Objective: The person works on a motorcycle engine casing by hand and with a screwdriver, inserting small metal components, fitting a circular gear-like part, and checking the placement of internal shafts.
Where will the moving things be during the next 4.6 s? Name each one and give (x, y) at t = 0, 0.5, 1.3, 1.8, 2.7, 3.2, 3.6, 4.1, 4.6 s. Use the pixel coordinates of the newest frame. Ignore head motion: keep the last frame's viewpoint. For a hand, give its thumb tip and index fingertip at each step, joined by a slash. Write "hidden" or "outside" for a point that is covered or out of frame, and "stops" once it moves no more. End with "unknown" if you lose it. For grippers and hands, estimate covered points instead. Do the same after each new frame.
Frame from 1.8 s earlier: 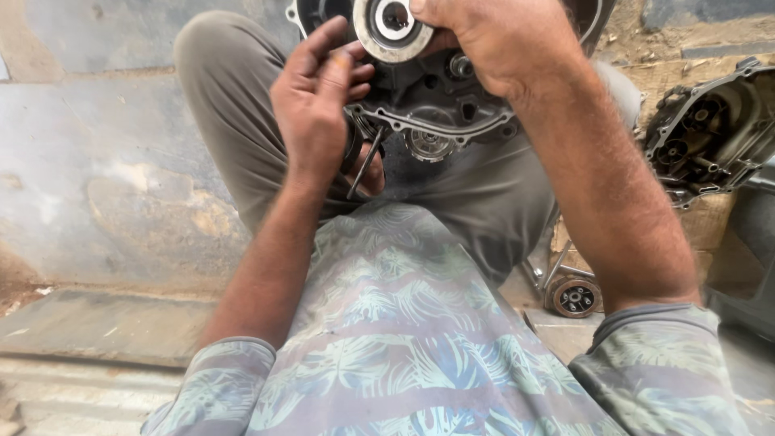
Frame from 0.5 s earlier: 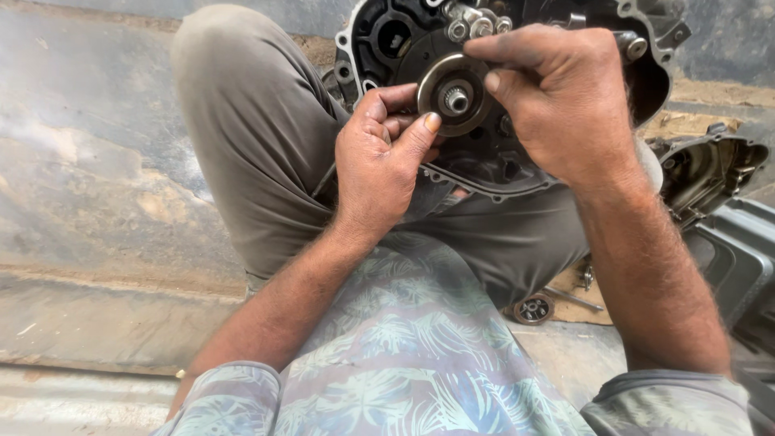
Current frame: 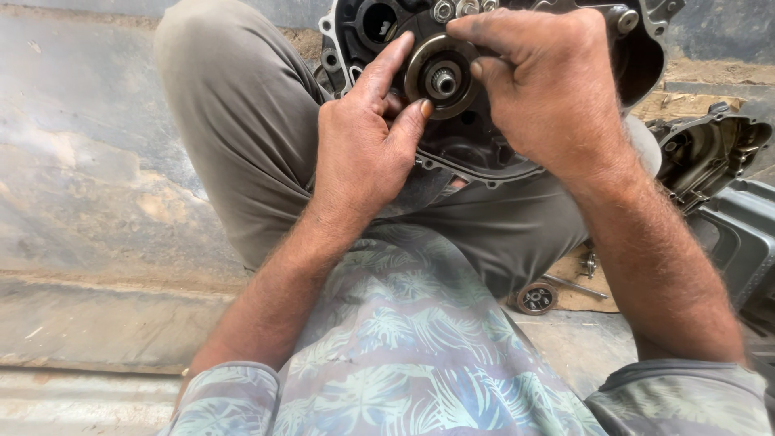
round steel gear: (442, 78) (449, 82) (443, 82) (435, 86) (464, 94) (485, 90) (530, 125) (472, 80) (628, 306)
left hand: (423, 106)/(407, 35) (425, 98)/(415, 29) (440, 116)/(425, 12) (455, 120)/(429, 27) (458, 123)/(459, 18) (453, 97)/(464, 10) (467, 116)/(495, 43) (415, 48)/(404, 17) (473, 275)/(522, 194)
right hand: (479, 58)/(455, 24) (478, 62)/(458, 25) (490, 82)/(487, 21) (492, 97)/(472, 28) (475, 76)/(480, 53) (486, 47)/(480, 38) (537, 66)/(525, 54) (448, 143)/(471, 97) (485, 272)/(459, 233)

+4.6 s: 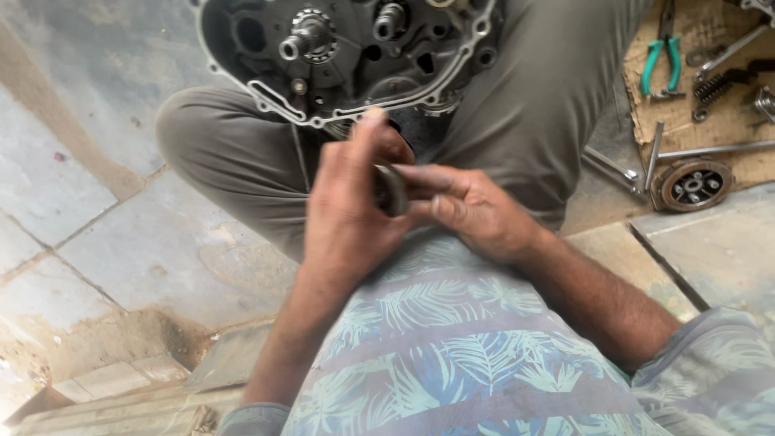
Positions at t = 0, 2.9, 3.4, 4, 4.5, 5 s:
round steel gear: (389, 190) (659, 103) stops
steel T-handle socket wrench: (714, 150) (706, 127) (694, 137) (680, 149) (701, 157) (681, 129)
right hand: (423, 197)/(394, 170) (647, 123)/(643, 116) (622, 116)/(624, 115) (668, 147)/(670, 135) (698, 159)/(698, 146) (760, 90)/(689, 148)

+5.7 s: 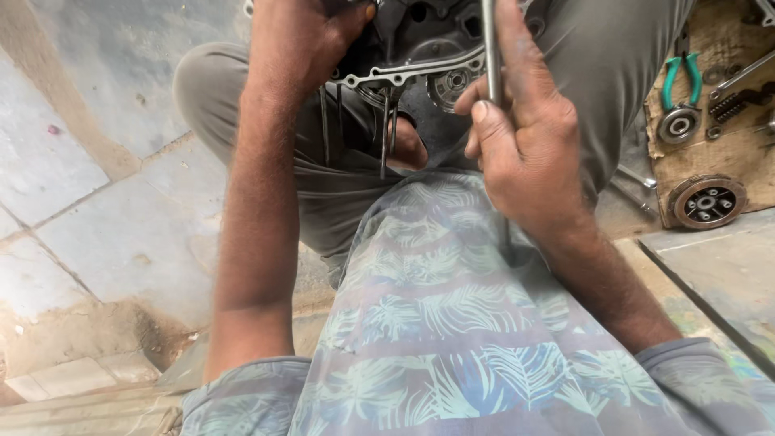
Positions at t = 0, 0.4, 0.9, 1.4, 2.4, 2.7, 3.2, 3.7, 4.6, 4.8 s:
steel T-handle socket wrench: (494, 85) (474, 63) (459, 64) (454, 55) (517, 57) (486, 82) (457, 81) (451, 49) (428, 53) (434, 52)
left hand: (363, 12)/outside (359, 5)/(345, 18) outside/(346, 15) outside/(355, 7) (381, 10)/outside (376, 6)/outside (377, 6)/outside outside/(360, 0) outside (374, 2)/outside
right hand: (492, 102)/(514, 0) (467, 86)/(474, 17) (453, 83)/(464, 16) (446, 87)/(458, 12) (509, 59)/outside (482, 88)/(455, 60) (456, 96)/(430, 73) (448, 70)/(459, 5) (435, 77)/(447, 9) (436, 79)/(449, 12)

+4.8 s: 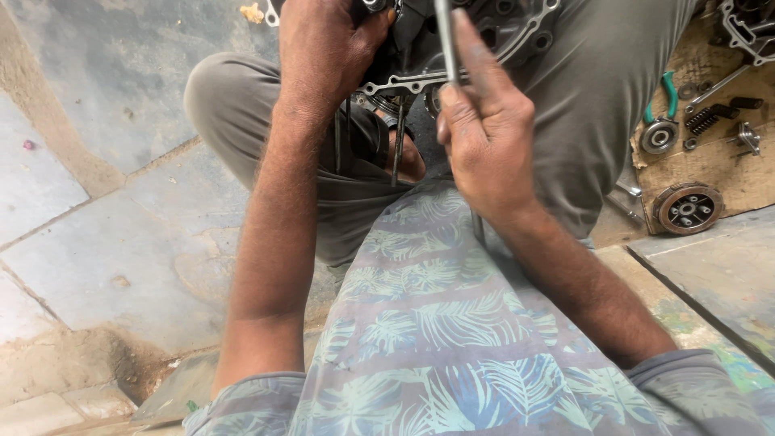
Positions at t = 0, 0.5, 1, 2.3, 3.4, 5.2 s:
steel T-handle socket wrench: (451, 61) (442, 69) (458, 64) (631, 129) hidden hidden
left hand: (386, 14)/(370, 1) (386, 13)/outside (384, 12)/outside outside (377, 80)/(382, 60) (394, 81)/(389, 67)
right hand: (451, 87)/(468, 24) (442, 106)/(451, 40) (450, 91)/(466, 18) (622, 146)/(632, 147) outside outside

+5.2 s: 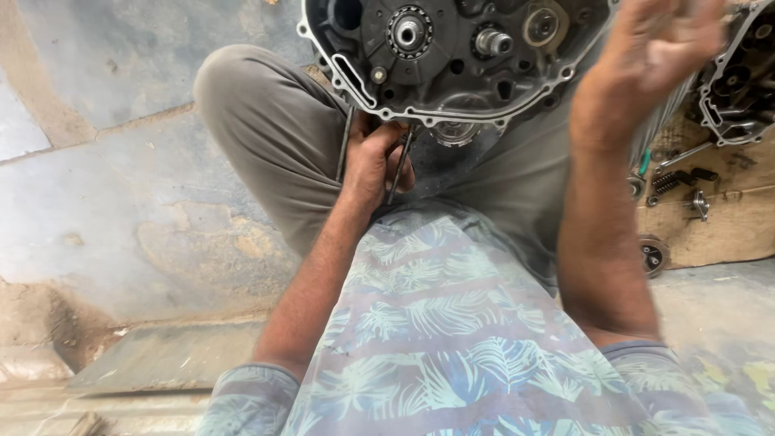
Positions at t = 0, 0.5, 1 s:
left hand: (400, 121)/(397, 105) (395, 131)/(410, 134) (381, 134)/(402, 135)

